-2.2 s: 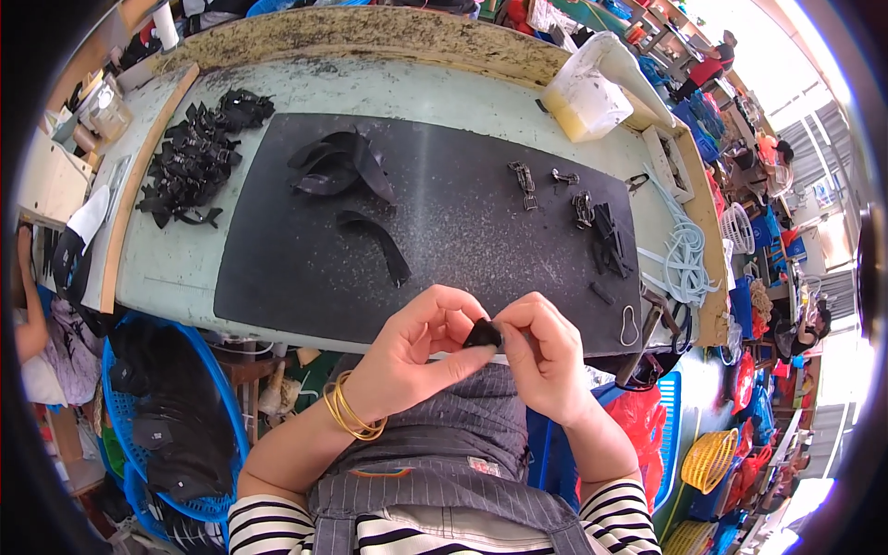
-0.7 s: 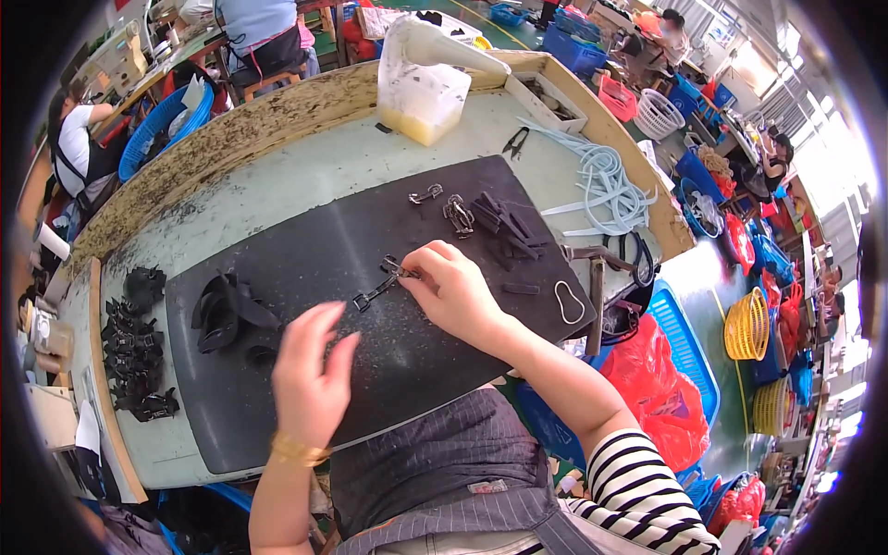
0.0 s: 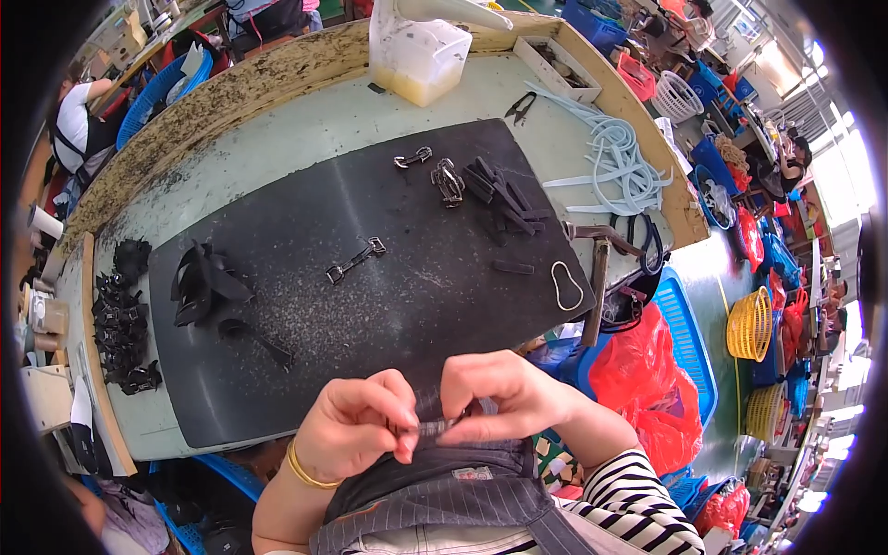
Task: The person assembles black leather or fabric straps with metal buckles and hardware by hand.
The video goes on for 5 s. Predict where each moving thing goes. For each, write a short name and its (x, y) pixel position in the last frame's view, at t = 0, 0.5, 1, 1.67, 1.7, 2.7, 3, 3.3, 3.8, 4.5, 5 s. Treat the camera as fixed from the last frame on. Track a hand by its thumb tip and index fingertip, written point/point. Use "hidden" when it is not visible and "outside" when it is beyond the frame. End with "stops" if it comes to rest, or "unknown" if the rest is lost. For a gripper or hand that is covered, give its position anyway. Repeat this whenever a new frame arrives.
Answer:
curved black strap: (258, 337) (258, 337) (258, 337) (258, 337) (258, 337) (258, 337) (258, 337) (258, 337) (291, 376) (336, 402) (303, 371)
metal buckle: (436, 426) (436, 354) (437, 311) (430, 322) (428, 321) (383, 319) (353, 351) (288, 412) (258, 426) (294, 419) (323, 412)
small black strip: (512, 266) (476, 266) (453, 292) (433, 298) (430, 298) (410, 326) (369, 342) (321, 389) (284, 405) hidden hidden
left hand: (400, 437)/(402, 408) (432, 395)/(437, 375) (438, 313)/(448, 302) (432, 320)/(437, 303) (430, 320)/(436, 303) (379, 321)/(381, 297) (367, 350)/(359, 337) (324, 409)/(312, 392) (284, 419)/(281, 396) (337, 425)/(329, 411) (353, 397)/(344, 384)
right hand: (448, 441)/(459, 422) (499, 286)/(496, 271) (455, 319)/(457, 305) (457, 309)/(454, 291) (449, 319)/(446, 301) (437, 331)/(437, 322) (393, 359)/(380, 352) (333, 361)/(336, 348) (348, 366)/(324, 356) (362, 395)/(356, 380) (366, 408)/(351, 403)

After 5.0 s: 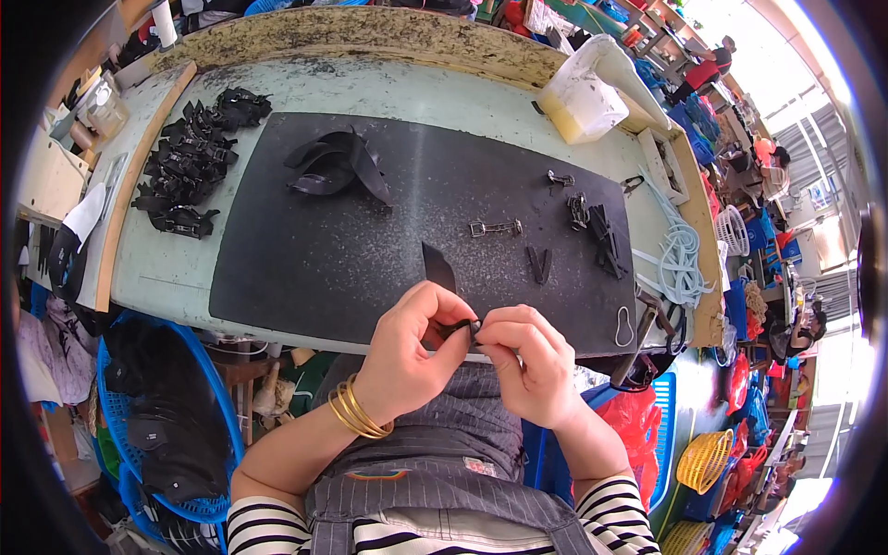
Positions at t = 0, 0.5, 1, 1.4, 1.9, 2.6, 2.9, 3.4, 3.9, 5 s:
curved black strap: (447, 289) (482, 329) (530, 362) (493, 367) (451, 344) (470, 331) (469, 324) (476, 325) (472, 345) (477, 357)
metal buckle: (473, 327) (500, 350) (525, 370) (496, 373) (471, 349) (473, 343) (472, 335) (480, 335) (483, 349) hidden
small black strip: (534, 265) (534, 265) (534, 265) (534, 265) (517, 260) (477, 357) (475, 349) (475, 344) hidden hidden
left hand: (468, 333)/(471, 318) (489, 351)/(483, 329) (504, 390)/(510, 376) (473, 394)/(476, 378) (478, 365)/(467, 330) (464, 356)/(456, 340) (465, 350)/(456, 332) (470, 359)/(467, 336) (471, 364)/(469, 341) (479, 367)/(477, 351)
right hand: (483, 345)/(487, 333) (505, 330)/(507, 327) (551, 344)/(556, 331) (536, 281)/(546, 271) (533, 291)/(533, 281) (491, 380)/(488, 363) (493, 387)/(484, 351) (499, 380)/(491, 340) (501, 352)/(505, 342) (502, 353)/(500, 340)

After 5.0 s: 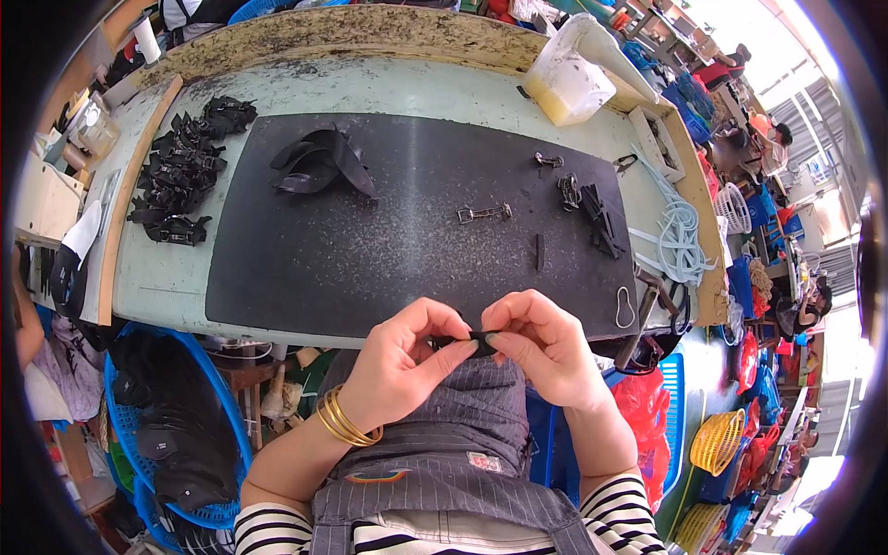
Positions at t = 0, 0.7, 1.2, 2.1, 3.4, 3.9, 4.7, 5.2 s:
curved black strap: (469, 343) (480, 338) (443, 332) hidden hidden hidden hidden hidden
metal buckle: hidden hidden hidden (567, 197) (486, 339) (480, 318) (537, 289) (502, 271)
metal buckle: hidden hidden hidden (567, 196) (516, 203) stops
metal buckle: hidden hidden hidden (567, 197) (513, 232) stops
small black strip: (538, 251) (538, 251) (538, 251) (538, 251) (538, 251) (536, 251) (543, 280) (509, 287)
left hand: (472, 353)/(469, 337) (475, 353)/(473, 329) (450, 331)/(441, 321) (167, 158)/(149, 150) (471, 348)/(478, 318) (490, 328)/(495, 312) (532, 293)/(539, 283) (502, 288)/(507, 282)
right hand: (494, 337)/(492, 325) (496, 347)/(491, 335) (468, 306)/(463, 304) (571, 190)/(581, 189) (511, 353)/(517, 333) (541, 276)/(547, 266) (546, 298)/(552, 279) (515, 288)/(518, 278)

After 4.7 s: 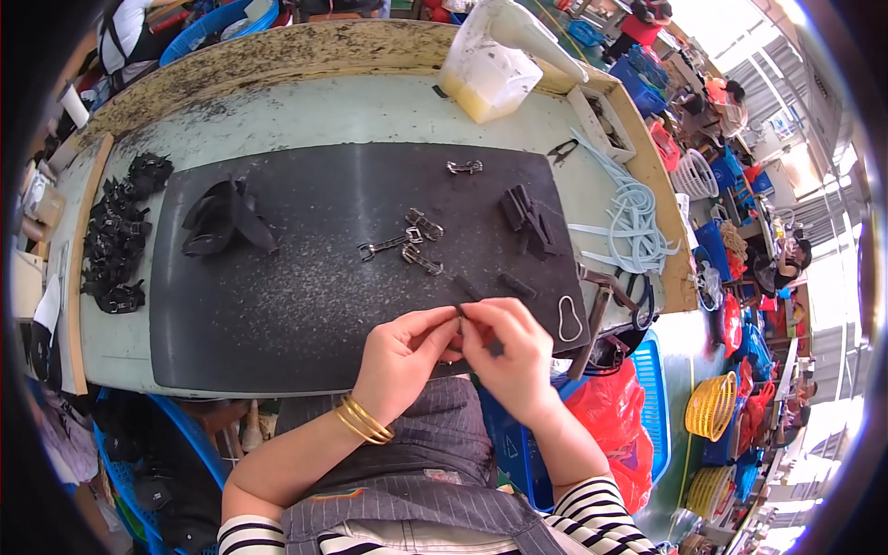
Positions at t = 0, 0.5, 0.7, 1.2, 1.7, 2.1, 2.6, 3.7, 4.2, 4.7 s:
curved black strap: hidden hidden hidden (256, 216) (256, 216) (256, 216) (279, 261) (321, 338) (373, 376) (410, 386)
metal buckle: (457, 319) (417, 304) (401, 298) (369, 304) (308, 310) (268, 310) (263, 335) (350, 370) (382, 379) (412, 386)
small black strip: (459, 311) (421, 325) (485, 283) (380, 332) (308, 313) (262, 292) (263, 329) hidden hidden hidden
left hand: (450, 326)/(459, 311) (413, 326)/(421, 317) (399, 306)/(405, 284) (365, 316)/(360, 301) (309, 319)/(304, 309) (273, 321)/(263, 305) (262, 344)/(262, 328) (358, 375)/(346, 359) (379, 384)/(374, 364) (405, 396)/(393, 372)
right hand: (468, 327)/(471, 308) (430, 323)/(431, 311) (486, 285)/(486, 273) (393, 342)/(393, 337) (331, 347)/(317, 331) (286, 309)/(282, 291) (320, 288)/(322, 284) (371, 377)/(360, 368) (400, 369)/(391, 358) (434, 378)/(428, 375)

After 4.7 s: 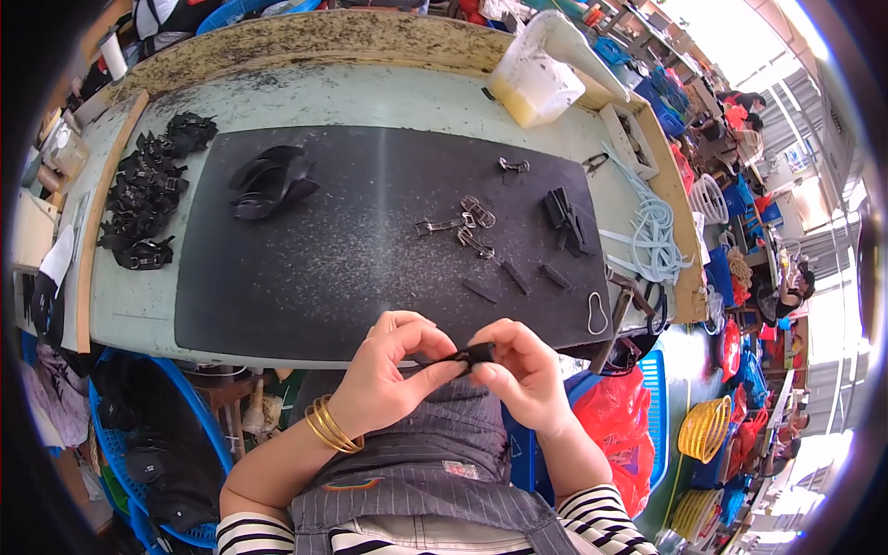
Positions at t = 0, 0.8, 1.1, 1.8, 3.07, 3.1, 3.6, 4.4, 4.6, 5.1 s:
curved black strap: (465, 357) (402, 361) (412, 344) (423, 335) (433, 354) (433, 354) (424, 351) (380, 324) (276, 257) hidden
metal buckle: (463, 358) (423, 359) (414, 332) (430, 344) hidden hidden (445, 344) (378, 319) (268, 259) hidden
small black strip: (480, 290) (499, 282) (486, 342) (436, 346) hidden hidden hidden hidden hidden hidden
left hand: (454, 369)/(444, 345) (410, 377)/(404, 341) (406, 347)/(389, 301) (426, 359)/(421, 333) (432, 369)/(432, 351) (433, 368)/(433, 351) (438, 351)/(433, 335) (354, 296)/(337, 283) (232, 232)/(221, 220) (117, 166)/(98, 163)
right hand: (488, 350)/(480, 348) (503, 290)/(501, 288) (495, 352)/(507, 328) (458, 351)/(457, 338) (463, 345)/(457, 330) (463, 345)/(457, 332) (458, 359)/(454, 349) (399, 352)/(390, 342) (359, 328)/(352, 325) (513, 236)/(517, 233)

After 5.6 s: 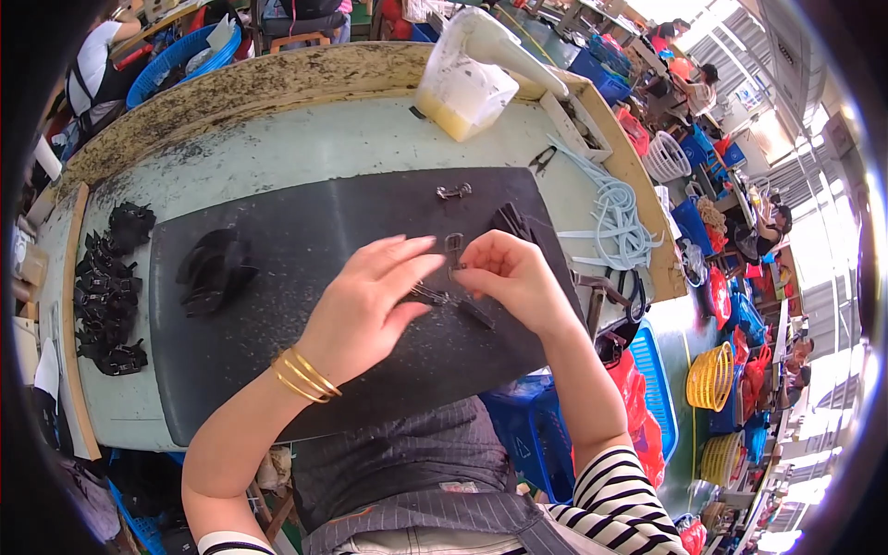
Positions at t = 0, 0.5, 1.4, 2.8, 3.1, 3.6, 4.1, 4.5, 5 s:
curved black strap: hidden hidden hidden hidden hidden hidden (231, 237) (324, 384) (356, 406)
metal buckle: (455, 258) (512, 389) (453, 365) (372, 336) (361, 349) (281, 372) (259, 399) (334, 421) hidden
small black strip: (517, 301) (517, 301) (513, 282) (462, 311) (378, 358) (300, 354) (278, 380) hidden hidden
left hand: (429, 292)/(433, 264) (497, 409)/(499, 392) (461, 372)/(462, 353) (368, 331)/(374, 316) (354, 351)/(353, 331) (301, 371)/(294, 359) (281, 396)/(278, 375) (347, 420)/(346, 405) (374, 436)/(370, 419)
right hand: (459, 278)/(464, 267) (531, 382)/(538, 374) (523, 298)/(526, 289) (469, 320)/(458, 309) (398, 371)/(394, 360) (315, 334)/(309, 325) (277, 271)/(272, 264) (385, 385)/(373, 362) (393, 411)/(384, 395)

